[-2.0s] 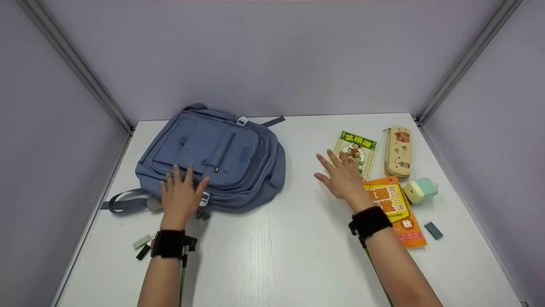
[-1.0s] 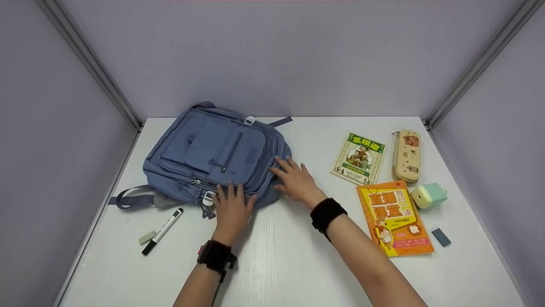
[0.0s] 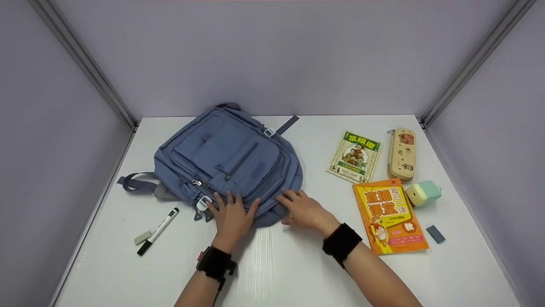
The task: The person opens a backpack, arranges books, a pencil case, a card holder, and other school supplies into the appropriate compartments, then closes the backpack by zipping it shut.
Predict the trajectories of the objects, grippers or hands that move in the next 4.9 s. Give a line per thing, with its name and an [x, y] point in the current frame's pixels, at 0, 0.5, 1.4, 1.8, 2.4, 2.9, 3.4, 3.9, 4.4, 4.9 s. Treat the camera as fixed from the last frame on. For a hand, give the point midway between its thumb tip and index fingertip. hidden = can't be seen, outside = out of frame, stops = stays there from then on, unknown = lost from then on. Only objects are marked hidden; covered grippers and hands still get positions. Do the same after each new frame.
blue backpack: [228, 163] [246, 169] [254, 169] [266, 171] [268, 166] stops
left hand: [246, 196] [251, 202] [253, 201] [252, 195] [248, 183] [215, 174] [210, 168] [211, 167] [213, 171] [214, 180]
right hand: [278, 210] [276, 231] [284, 177] [288, 189] [283, 188] stops

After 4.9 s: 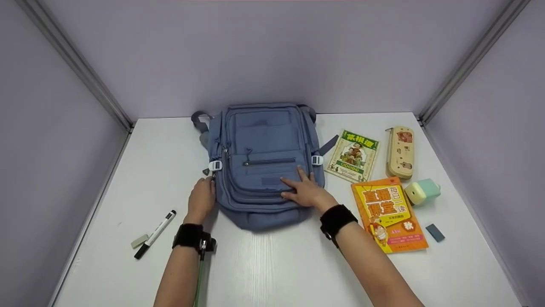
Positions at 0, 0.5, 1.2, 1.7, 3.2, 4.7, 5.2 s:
left hand: [211, 181] [211, 189] [214, 209] [226, 222] [263, 227] [257, 206] [254, 205]

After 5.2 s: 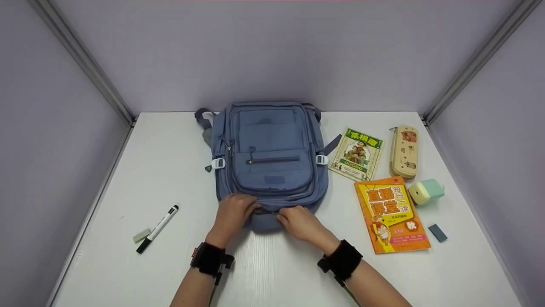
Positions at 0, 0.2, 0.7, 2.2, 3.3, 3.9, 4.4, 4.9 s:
left hand: [258, 203] [258, 202] [258, 200] [276, 198] stops
right hand: [279, 221] [284, 220] [304, 213] [324, 206] [331, 176] [332, 169] [326, 165] [281, 196]

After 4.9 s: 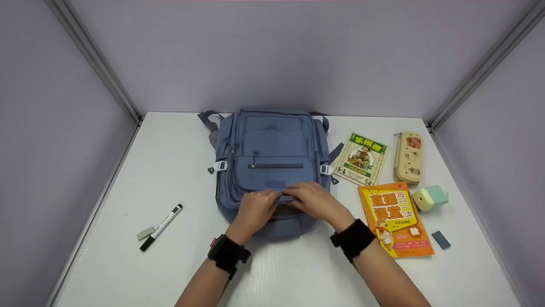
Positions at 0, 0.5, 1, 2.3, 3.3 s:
left hand: [278, 198] [269, 198] [253, 191] [246, 165] [223, 147]
right hand: [285, 199] [293, 192] [300, 185] [302, 145] [330, 142]

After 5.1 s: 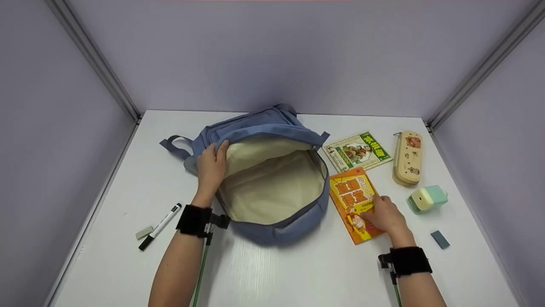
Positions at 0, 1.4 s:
right hand: [365, 206] [388, 221]

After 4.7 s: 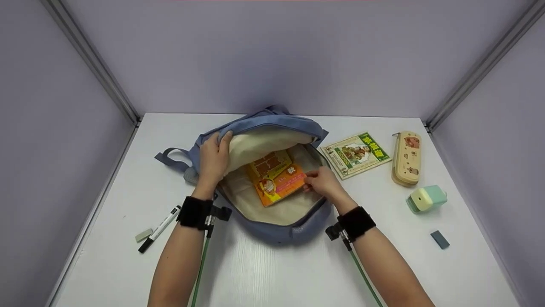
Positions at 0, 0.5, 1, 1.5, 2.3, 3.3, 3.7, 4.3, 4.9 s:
green and cream book: [357, 155] [357, 155] [357, 155] [356, 153] [357, 159] [363, 184] [363, 184] [362, 183] [359, 185]
right hand: [304, 176] [295, 171] [313, 164] [341, 166] [347, 188] [373, 213] [372, 212] [370, 214] [377, 211]

